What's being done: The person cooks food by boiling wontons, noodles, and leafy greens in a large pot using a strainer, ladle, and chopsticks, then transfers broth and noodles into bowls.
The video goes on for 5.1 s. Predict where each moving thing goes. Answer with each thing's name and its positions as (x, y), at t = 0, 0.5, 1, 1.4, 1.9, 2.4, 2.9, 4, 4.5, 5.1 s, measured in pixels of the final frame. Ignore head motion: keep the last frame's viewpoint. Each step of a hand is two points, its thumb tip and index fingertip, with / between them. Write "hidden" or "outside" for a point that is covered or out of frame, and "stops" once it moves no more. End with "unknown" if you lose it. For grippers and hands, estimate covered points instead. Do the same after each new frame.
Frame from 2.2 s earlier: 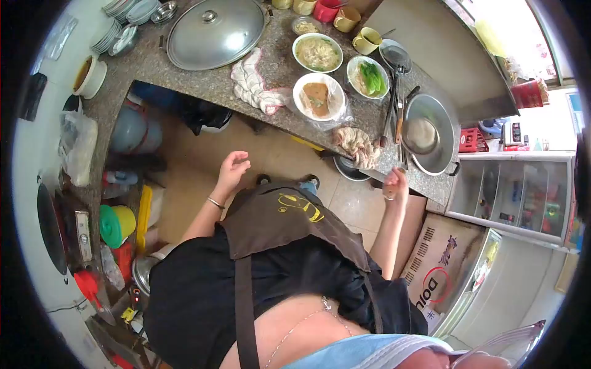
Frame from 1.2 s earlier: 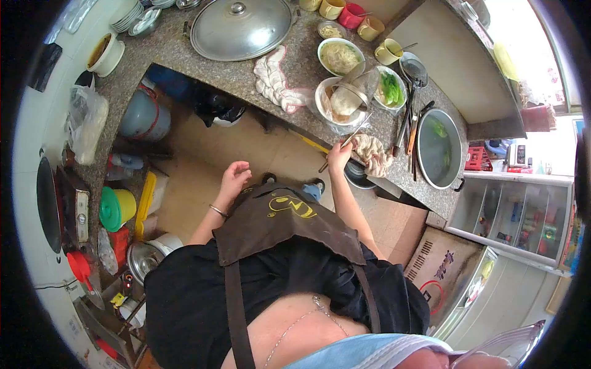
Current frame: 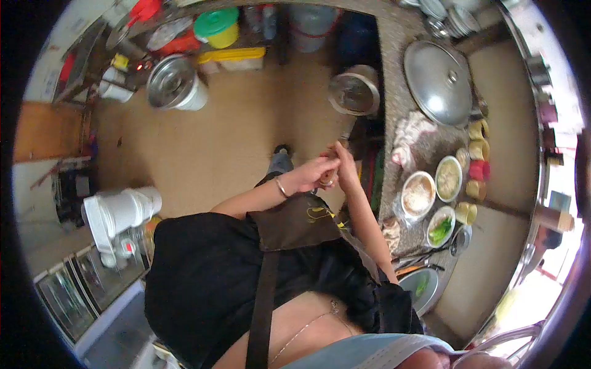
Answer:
metal noodle strainer with wooden handle: (354, 92) (169, 86) (172, 83) (172, 83) hidden hidden hidden hidden hidden hidden
pair of long dark chopsticks: (401, 276) (401, 276) (401, 276) (401, 276) (405, 272) (392, 278) (404, 240) (416, 246) (399, 246) (405, 241)
left hand: (334, 160)/(337, 171) (175, 121)/(176, 127) (180, 105)/(183, 106) (221, 112)/(212, 108) (343, 189)/(337, 168) (376, 228)/(372, 223) (424, 253)/(422, 259) (389, 118)/(384, 121) (381, 114)/(377, 117) (381, 119)/(376, 122)
right hand: (337, 147)/(329, 150) (284, 140)/(284, 143) (270, 146)/(271, 151) (343, 257)/(343, 258) (386, 281)/(385, 287) (366, 293)/(362, 291) (371, 289)/(370, 284) (436, 224)/(432, 223) (417, 234)/(414, 230) (419, 244)/(418, 239)

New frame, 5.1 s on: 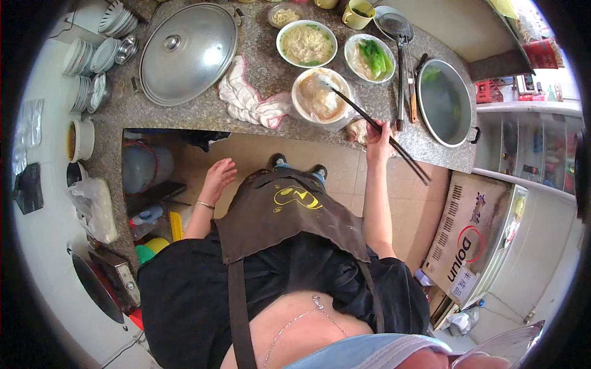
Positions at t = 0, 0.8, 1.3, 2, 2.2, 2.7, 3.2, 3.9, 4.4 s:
pair of long dark chopsticks: (379, 129) (377, 141) (372, 138) (392, 141) (382, 142) (375, 142) (379, 147) (359, 148) (382, 144)
left hand: (226, 161)/(231, 160) (226, 167)/(228, 167) (227, 168)/(230, 168) (230, 170)/(232, 169) (226, 171)/(229, 171) (224, 171)/(226, 171) (224, 172)/(227, 172) (226, 171)/(229, 171) (230, 169)/(233, 169)
right hand: (387, 124)/(380, 123) (375, 129)/(369, 127) (382, 133)/(375, 130) (382, 122)/(375, 120) (375, 129)/(369, 126) (382, 135)/(376, 131) (374, 129)/(367, 126) (371, 146)/(363, 144) (368, 124)/(367, 124)

